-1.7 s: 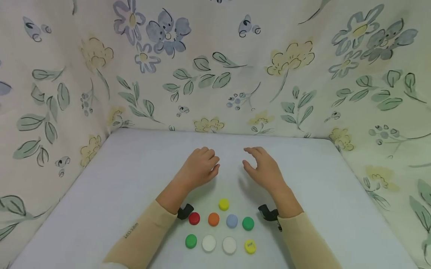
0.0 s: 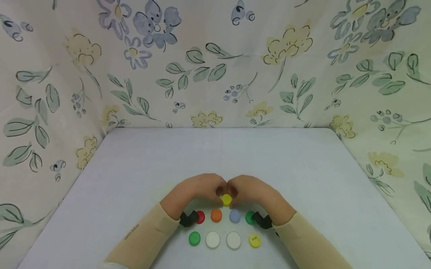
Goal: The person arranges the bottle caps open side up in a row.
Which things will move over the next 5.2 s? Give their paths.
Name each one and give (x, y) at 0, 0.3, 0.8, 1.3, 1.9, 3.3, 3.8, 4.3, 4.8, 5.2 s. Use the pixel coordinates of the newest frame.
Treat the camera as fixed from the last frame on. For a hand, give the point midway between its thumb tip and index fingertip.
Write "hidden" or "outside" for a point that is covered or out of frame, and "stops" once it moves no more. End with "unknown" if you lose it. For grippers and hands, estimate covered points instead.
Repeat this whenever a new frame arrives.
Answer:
plain yellow bottle cap: (226, 200) (226, 198) (227, 187) (228, 173) (227, 167) (232, 170) stops
left hand: (221, 202) (221, 201) (224, 191) (226, 177) (224, 169) (227, 177) (224, 186) (243, 193) (245, 206) (246, 210)
right hand: (230, 204) (230, 202) (229, 191) (230, 177) (231, 174) (240, 176) (244, 175) (252, 193) (258, 217) (257, 218)

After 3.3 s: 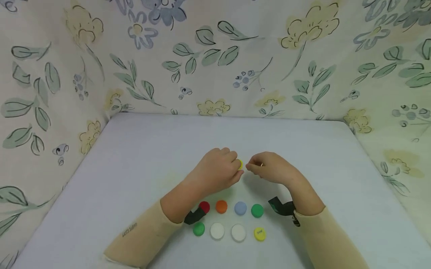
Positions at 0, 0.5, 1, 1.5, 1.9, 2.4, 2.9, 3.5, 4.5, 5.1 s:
dark green bottle cap: (257, 211) (257, 211) (257, 211) (257, 211) (257, 211) (259, 208) (258, 209) (259, 187) (259, 163) (260, 164)
left hand: (236, 171) (234, 180) (252, 188) (252, 201) (254, 205) (256, 205) (257, 215) (259, 189) (258, 164) (256, 166)
right hand: (248, 170) (254, 169) (260, 188) (266, 212) (264, 214) (265, 214) (264, 218) (261, 192) (264, 164) (264, 164)

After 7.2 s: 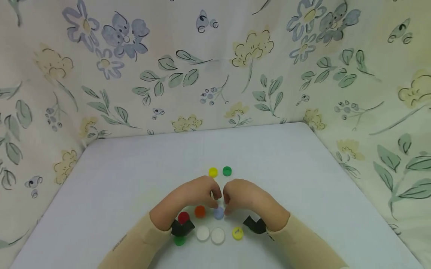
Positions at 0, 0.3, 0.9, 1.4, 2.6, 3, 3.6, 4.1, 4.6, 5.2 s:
light blue bottle cap: (219, 213) (220, 212) (219, 205) (217, 190) (205, 169) (200, 171) (198, 173) stops
left hand: (218, 205) (217, 214) (216, 207) (215, 193) (203, 173) (197, 173) (196, 175) (193, 165) (195, 193) (193, 213)
right hand: (227, 211) (224, 219) (223, 213) (222, 196) (209, 170) (203, 169) (202, 173) (207, 161) (200, 193) (202, 216)

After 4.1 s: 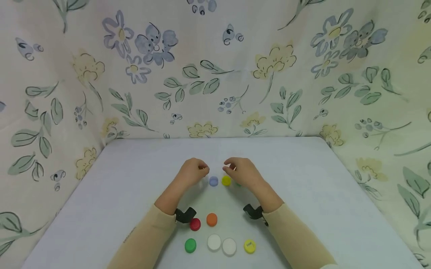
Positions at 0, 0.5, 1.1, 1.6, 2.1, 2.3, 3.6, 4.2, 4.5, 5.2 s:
orange bottle cap: (211, 219) (211, 219) (213, 218) (213, 205) (214, 184) (213, 181) (206, 188) (201, 180) stops
left hand: (208, 171) (210, 199) (207, 220) (208, 207) (213, 190) (213, 186) (200, 186) (196, 181) (197, 179) (191, 216)
right hand: (223, 168) (215, 200) (216, 223) (216, 211) (217, 191) (217, 188) (220, 178) (223, 176) (222, 177) (199, 219)

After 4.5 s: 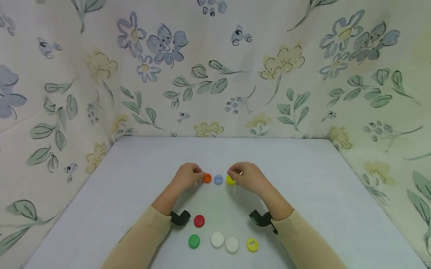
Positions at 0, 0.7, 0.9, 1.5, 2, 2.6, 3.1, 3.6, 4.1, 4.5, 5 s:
red bottle cap: (199, 220) (199, 220) (199, 220) (201, 217) (201, 204) (200, 195) (192, 184) (195, 179) stops
left hand: (203, 177) (196, 213) (196, 220) (197, 220) (198, 208) (197, 197) (190, 185) (191, 180) (196, 172) (235, 201) (252, 239)
right hand: (227, 175) (204, 215) (204, 220) (202, 221) (202, 208) (203, 203) (203, 208) (207, 205) (251, 199) (254, 218) (255, 243)

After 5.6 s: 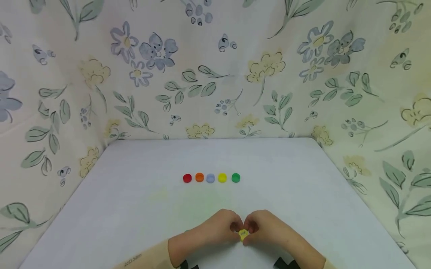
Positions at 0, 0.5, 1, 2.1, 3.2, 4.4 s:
yellow bottle cap with printed logo: (244, 235) (243, 233) (244, 215) (251, 179) (253, 181) hidden
left hand: (241, 236) (242, 235) (245, 219) (248, 178) (228, 172) (207, 187)
right hand: (245, 240) (245, 239) (247, 220) (253, 177) (258, 179) (241, 181)

